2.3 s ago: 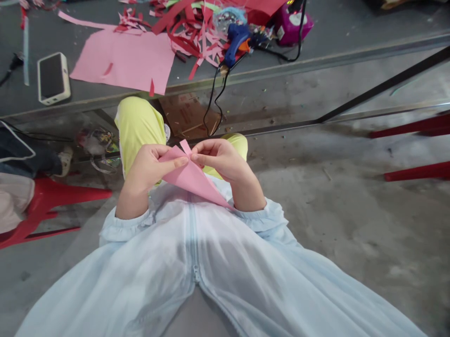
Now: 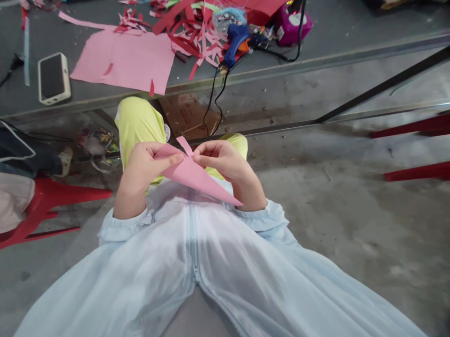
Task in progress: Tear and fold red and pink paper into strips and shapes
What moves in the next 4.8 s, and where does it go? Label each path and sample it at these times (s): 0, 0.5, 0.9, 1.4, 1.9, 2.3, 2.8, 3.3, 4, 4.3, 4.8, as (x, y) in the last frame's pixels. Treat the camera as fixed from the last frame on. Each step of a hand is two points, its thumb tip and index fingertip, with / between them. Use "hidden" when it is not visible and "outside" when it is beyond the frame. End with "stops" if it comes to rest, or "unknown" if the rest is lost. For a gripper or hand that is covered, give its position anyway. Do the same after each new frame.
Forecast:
pink paper sheet: (193, 174) (194, 174) (193, 173) (198, 136) (188, 133) (185, 139) (182, 138) (180, 133) (187, 139) (188, 142) (187, 144)
pink paper strip: (186, 146) (185, 142) (185, 140) (223, 103) (191, 116) (183, 124) (192, 115) (193, 114) (179, 117) (185, 135) (188, 119)
left hand: (183, 156)/(180, 157) (181, 155)/(179, 156) (178, 152)/(176, 151) (172, 136)/(178, 147) (192, 143)/(188, 137) (190, 145)/(186, 143) (188, 144)/(185, 142) (184, 141)/(180, 142) (192, 150)/(187, 145) (191, 148)/(188, 145) (192, 146)/(188, 143)
right hand: (191, 162)/(193, 161) (191, 162)/(194, 163) (190, 158)/(195, 161) (213, 127)/(213, 135) (191, 137)/(195, 144) (188, 146)/(193, 147) (189, 141)/(193, 147) (188, 141)/(193, 148) (189, 146)/(194, 148) (190, 145)/(194, 147) (190, 142)/(194, 146)

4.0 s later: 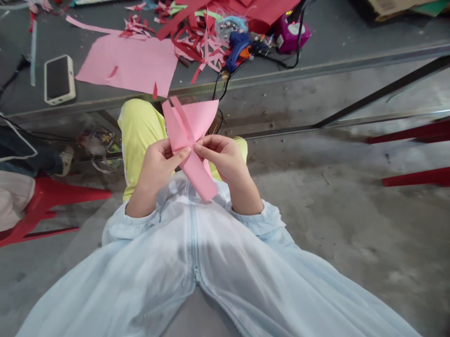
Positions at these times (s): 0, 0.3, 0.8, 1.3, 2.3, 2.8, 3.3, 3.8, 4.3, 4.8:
pink paper strip: (183, 119) (188, 137) (191, 122) (186, 151) (199, 115) (208, 115) (195, 113) (191, 112) (197, 110) (188, 107)
left hand: (195, 151)/(189, 147) (194, 149)/(190, 146) (195, 147)/(190, 144) (197, 155)/(187, 151) (201, 159)/(193, 147) (191, 151)/(185, 150) (195, 149)/(179, 159) (192, 147)/(178, 158) (190, 144)/(177, 155) (193, 153)/(185, 144)

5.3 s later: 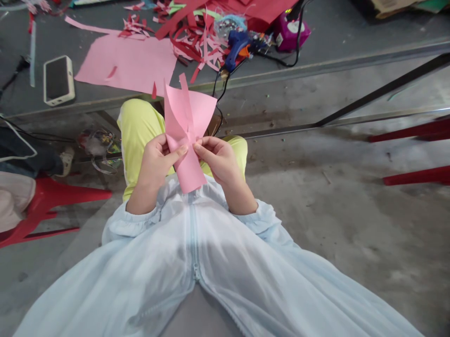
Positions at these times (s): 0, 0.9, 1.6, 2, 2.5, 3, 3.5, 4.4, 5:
pink paper sheet: (186, 134) (181, 130) (178, 128) (176, 127) (179, 127) (183, 121) (179, 121) (174, 113) (169, 109)
pink paper strip: (188, 106) (198, 102) (185, 101) (191, 101) (187, 109) (196, 105) (192, 103) (194, 104) (193, 110)
left hand: (191, 150)/(180, 147) (185, 148)/(174, 146) (183, 145)/(172, 143) (183, 144)/(170, 143) (188, 147)/(178, 140) (190, 148)/(185, 148) (189, 147)/(182, 148) (184, 144)/(176, 149) (181, 142)/(172, 147)

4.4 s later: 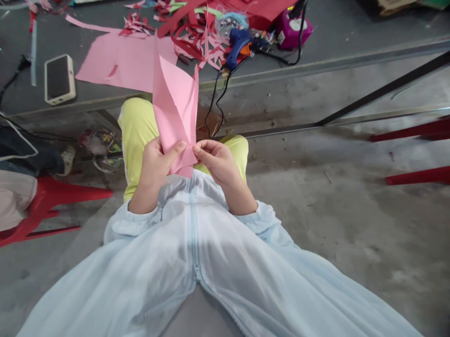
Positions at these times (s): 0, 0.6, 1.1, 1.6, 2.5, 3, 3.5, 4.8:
pink paper sheet: (175, 112) (170, 108) (163, 104) (159, 101) (137, 44) (124, 60) (132, 66) (123, 47)
pink paper strip: (195, 103) (194, 109) (193, 135) (201, 132) (169, 57) (154, 77) (151, 86) (137, 75)
left hand: (185, 143)/(177, 148) (181, 141)/(173, 147) (180, 137)/(169, 146) (177, 132)/(164, 147) (99, 18)/(137, 49) (103, 55)/(110, 54) (145, 83)/(141, 75) (132, 51)/(140, 66)
right hand: (193, 148)/(195, 153) (191, 152)/(194, 154) (194, 146)/(195, 152) (200, 138)/(201, 143) (163, 57)/(171, 64) (152, 76)/(153, 79) (150, 80)/(152, 82) (152, 95)/(153, 91)

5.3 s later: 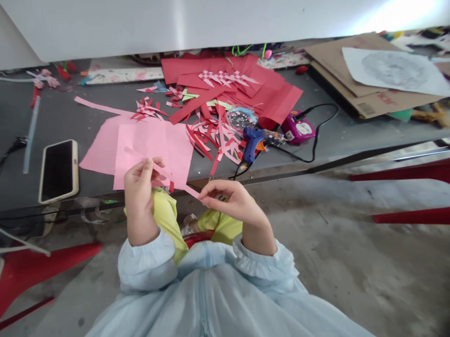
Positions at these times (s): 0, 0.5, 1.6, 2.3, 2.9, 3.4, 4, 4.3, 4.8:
pink paper strip: (172, 182) (183, 176) (197, 190) (194, 188) (193, 186) (198, 172) (205, 167) stops
left hand: (155, 154)/(162, 163) (161, 156)/(162, 160) (201, 173)/(199, 182) (202, 174)/(199, 185) (204, 178)/(199, 187) (203, 186)/(199, 186) (201, 181)/(196, 183) (197, 176)/(189, 178) (199, 178)/(189, 174)
right hand: (202, 200)/(198, 201) (212, 206)/(208, 195) (195, 171)/(197, 170) (194, 168)/(198, 161) (194, 166)/(198, 161) (199, 158)/(203, 154) (217, 146)/(222, 147) (217, 147)/(222, 148) (220, 147)/(225, 149)

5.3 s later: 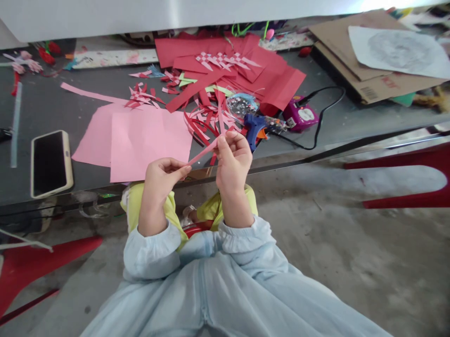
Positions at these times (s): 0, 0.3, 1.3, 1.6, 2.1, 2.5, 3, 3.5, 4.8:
pink paper strip: (202, 154) (203, 155) (203, 164) (203, 163) (204, 164) (188, 157) (159, 144) (152, 136) (152, 136)
folded pinkish-red paper strip: (221, 112) (221, 112) (221, 112) (221, 112) (221, 112) (221, 112) (221, 112) (221, 112) (169, 174)
left hand: (198, 169)/(186, 169) (194, 168)/(185, 172) (183, 161)/(178, 164) (183, 161)/(178, 165) (187, 163)/(180, 167) (177, 156)/(170, 160) (137, 159)/(136, 153) (156, 162)/(164, 157) (156, 149)/(163, 155)
right hand: (220, 135)/(225, 136) (220, 137)/(228, 141) (220, 162)/(233, 157) (220, 163)/(232, 156) (221, 162)/(233, 158) (212, 159)/(208, 158) (182, 151)/(174, 147) (208, 130)/(202, 129) (173, 182)/(165, 178)

